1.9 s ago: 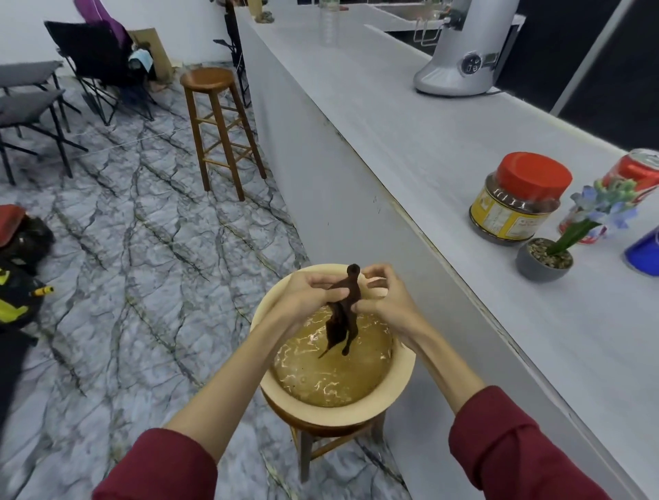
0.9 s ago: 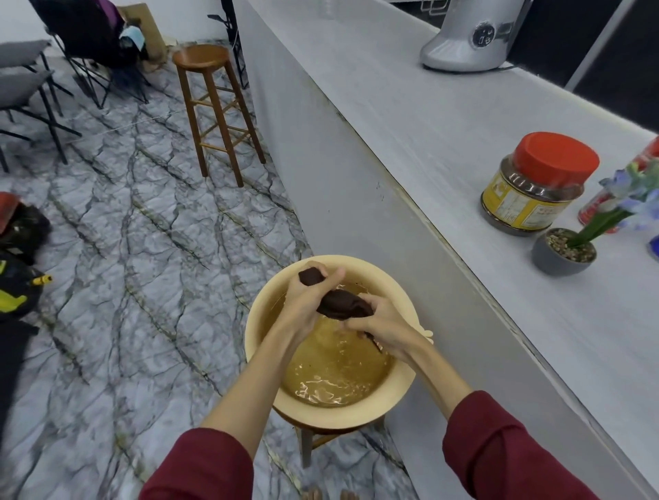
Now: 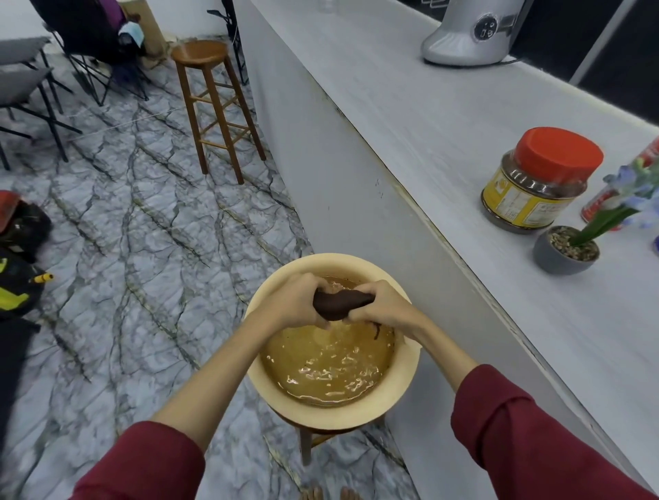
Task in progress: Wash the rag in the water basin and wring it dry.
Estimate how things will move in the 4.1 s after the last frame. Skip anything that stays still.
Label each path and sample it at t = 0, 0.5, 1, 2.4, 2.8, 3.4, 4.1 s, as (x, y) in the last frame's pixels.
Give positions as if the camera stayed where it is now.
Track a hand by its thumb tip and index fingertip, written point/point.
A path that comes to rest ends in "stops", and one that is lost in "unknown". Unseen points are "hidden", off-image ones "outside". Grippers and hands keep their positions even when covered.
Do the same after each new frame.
dark brown rag: (338, 303) (338, 297) (339, 298) (334, 293) (333, 311) (340, 287) (330, 289)
left hand: (332, 328)/(333, 302) (328, 303)/(323, 301) (320, 295)/(326, 287) (324, 299)/(323, 293) (322, 322)/(315, 319) (316, 287)/(329, 275) (321, 308)/(311, 301)
right hand: (347, 323)/(343, 311) (342, 317)/(341, 308) (340, 321)/(348, 311) (335, 317)/(340, 305) (340, 312)/(340, 310) (332, 311)/(336, 299) (343, 302)/(349, 295)

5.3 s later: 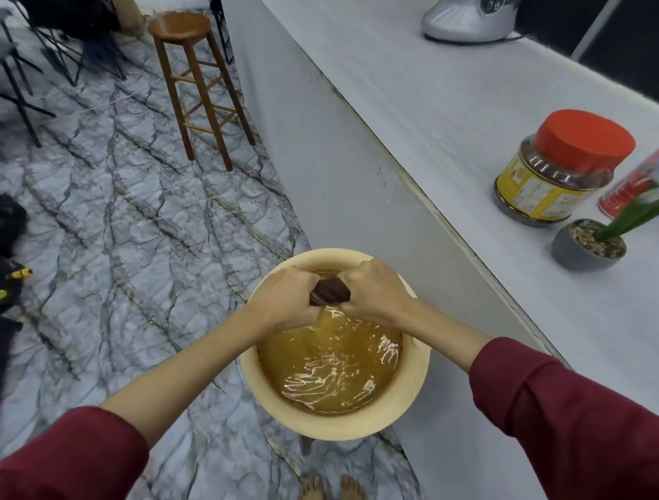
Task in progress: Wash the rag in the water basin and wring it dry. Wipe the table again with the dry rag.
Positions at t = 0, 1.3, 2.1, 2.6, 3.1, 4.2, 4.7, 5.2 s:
dark brown rag: (329, 292) (366, 288) (500, 316) outside outside outside outside outside
left hand: (319, 299)/(309, 304) (356, 300)/(358, 270) (463, 305)/(477, 285) outside outside outside outside outside
right hand: (340, 294)/(348, 293) (379, 293)/(374, 293) (523, 335)/(526, 331) outside outside outside outside outside

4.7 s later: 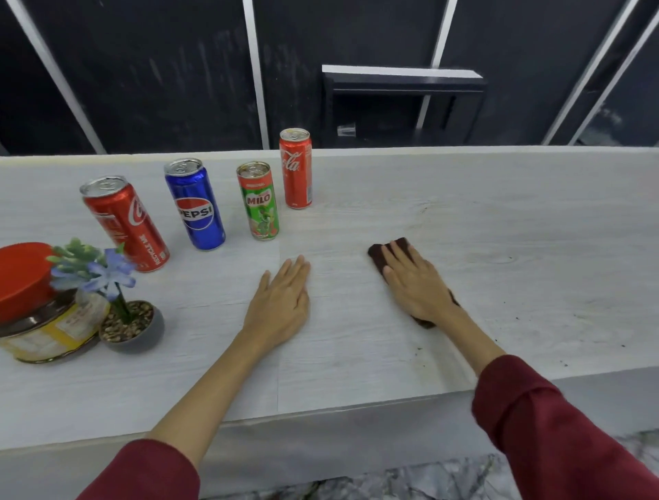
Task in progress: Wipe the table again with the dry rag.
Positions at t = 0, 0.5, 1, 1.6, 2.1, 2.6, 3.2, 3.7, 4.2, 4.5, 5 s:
dark brown rag: (407, 276) (419, 309) (430, 339) (522, 329) (572, 317) (586, 295) (581, 262) (565, 233) (566, 236) (506, 241) (438, 242)
left hand: (301, 286)/(305, 255) (306, 290)/(309, 261) (367, 300)/(367, 268) (398, 301)/(393, 270) (470, 300)/(458, 268) (496, 302)/(482, 270) (528, 296)/(501, 265) (534, 293)/(503, 263) (520, 289)/(495, 261) (406, 275)/(385, 252) (388, 267)/(370, 246)
right hand: (383, 263)/(386, 244) (399, 300)/(393, 272) (413, 335)/(399, 300) (505, 326)/(486, 295) (555, 314)/(532, 286) (573, 287)/(547, 263) (571, 255)/(547, 236) (554, 226)/(540, 210) (554, 225)/(537, 211) (499, 233)/(473, 219) (429, 231)/(408, 218)

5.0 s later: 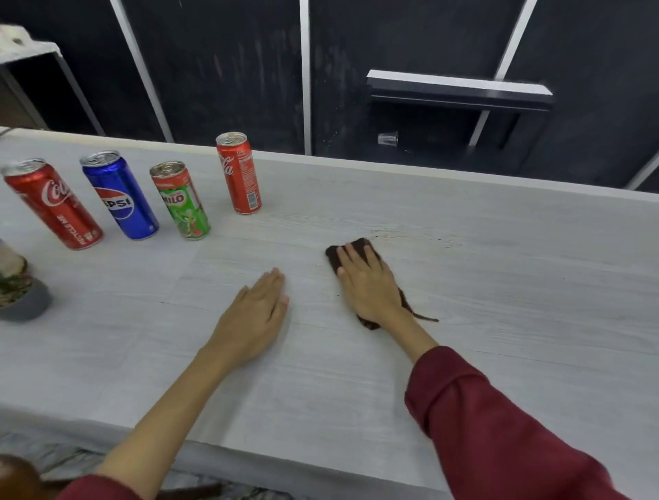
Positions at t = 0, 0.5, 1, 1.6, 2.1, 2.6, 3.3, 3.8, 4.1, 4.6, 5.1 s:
dark brown rag: (362, 278) (353, 266) (479, 269) (428, 263) (370, 309) (326, 343) (317, 409) (262, 426) (505, 435) (640, 426) (601, 337)
left hand: (284, 295)/(281, 267) (270, 291)/(271, 261) (302, 259)/(304, 235) (311, 248)/(312, 224) (275, 285)/(280, 254) (269, 304)/(273, 273) (249, 345)/(260, 311) (209, 355)/(229, 322) (310, 357)/(318, 317) (457, 314)/(453, 284) (467, 318)/(456, 285)
right hand: (343, 264)/(343, 245) (329, 257)/(327, 237) (461, 253)/(463, 235) (411, 253)/(406, 236) (354, 319)/(332, 298) (303, 347)/(289, 312) (287, 410)/(273, 368) (232, 430)/(224, 383) (485, 413)/(479, 366) (608, 410)/(573, 363) (592, 332)/(551, 297)

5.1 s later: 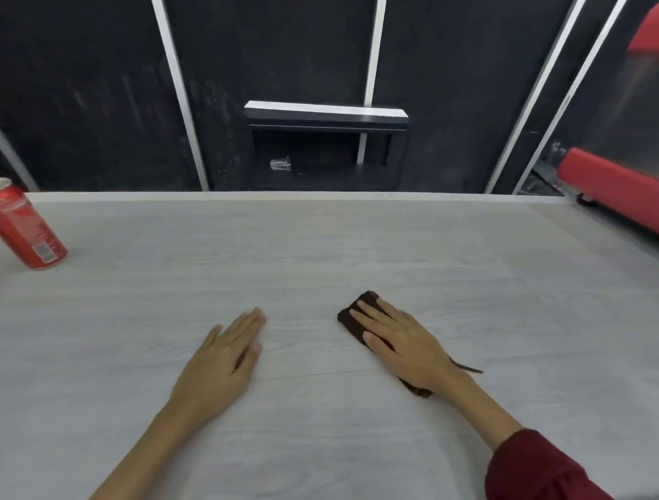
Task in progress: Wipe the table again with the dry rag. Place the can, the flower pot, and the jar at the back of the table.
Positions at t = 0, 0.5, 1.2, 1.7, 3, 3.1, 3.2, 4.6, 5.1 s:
dark brown rag: (386, 336) (319, 296) (189, 311) (66, 318) outside outside outside outside outside
left hand: (258, 346)/(265, 310) (256, 332)/(247, 299) (167, 336)/(162, 301) outside/(29, 348) outside outside outside outside outside
right hand: (371, 334)/(353, 305) (297, 296)/(290, 273) (201, 308)/(196, 285) (117, 302)/(121, 280) outside/(6, 343) outside outside outside outside

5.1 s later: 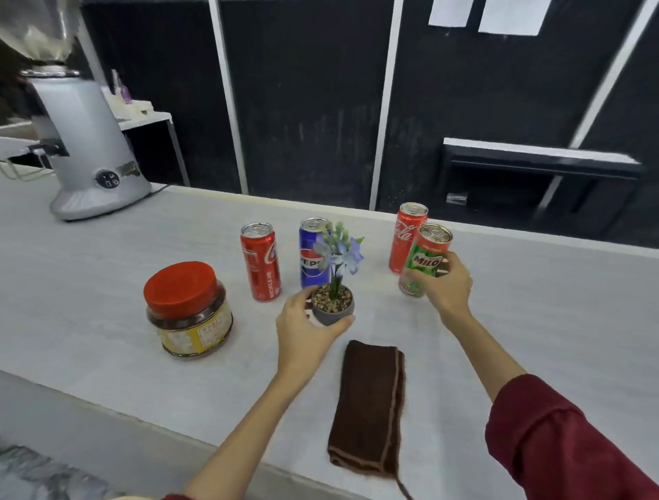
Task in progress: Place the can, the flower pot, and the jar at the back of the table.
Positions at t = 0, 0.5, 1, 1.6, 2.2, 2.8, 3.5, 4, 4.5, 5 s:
small gray pot with blue flower: (333, 298) (481, 235) (475, 226) stops
green Milo can: (425, 261) (577, 227) (530, 219) (522, 221) stops
blue Pepsi can: (314, 254) (314, 254) (314, 254) (314, 254) (314, 254) (314, 254) (325, 254) (473, 220) (577, 224) (568, 225)
red Coca-Cola can: (407, 236) (407, 236) (407, 236) (407, 236) (407, 236) (407, 236) (413, 239) (558, 231) (634, 234) (619, 234)
left hand: (352, 316)/(323, 287) (506, 248)/(480, 231) (492, 235)/(470, 223) (488, 237)/(466, 222) (491, 249)/(460, 234) (342, 242)/(295, 221) (344, 247)/(315, 236) (494, 221)/(468, 205) (602, 224)/(574, 211) (590, 225)/(560, 210)
right hand: (407, 270)/(431, 255) (559, 233)/(580, 221) (517, 226)/(529, 216) (508, 227)/(523, 218) (528, 230)/(557, 211) (411, 235)/(427, 216) (403, 234)/(420, 218) (545, 228)/(567, 211) (621, 227)/(648, 216) (610, 228)/(632, 217)

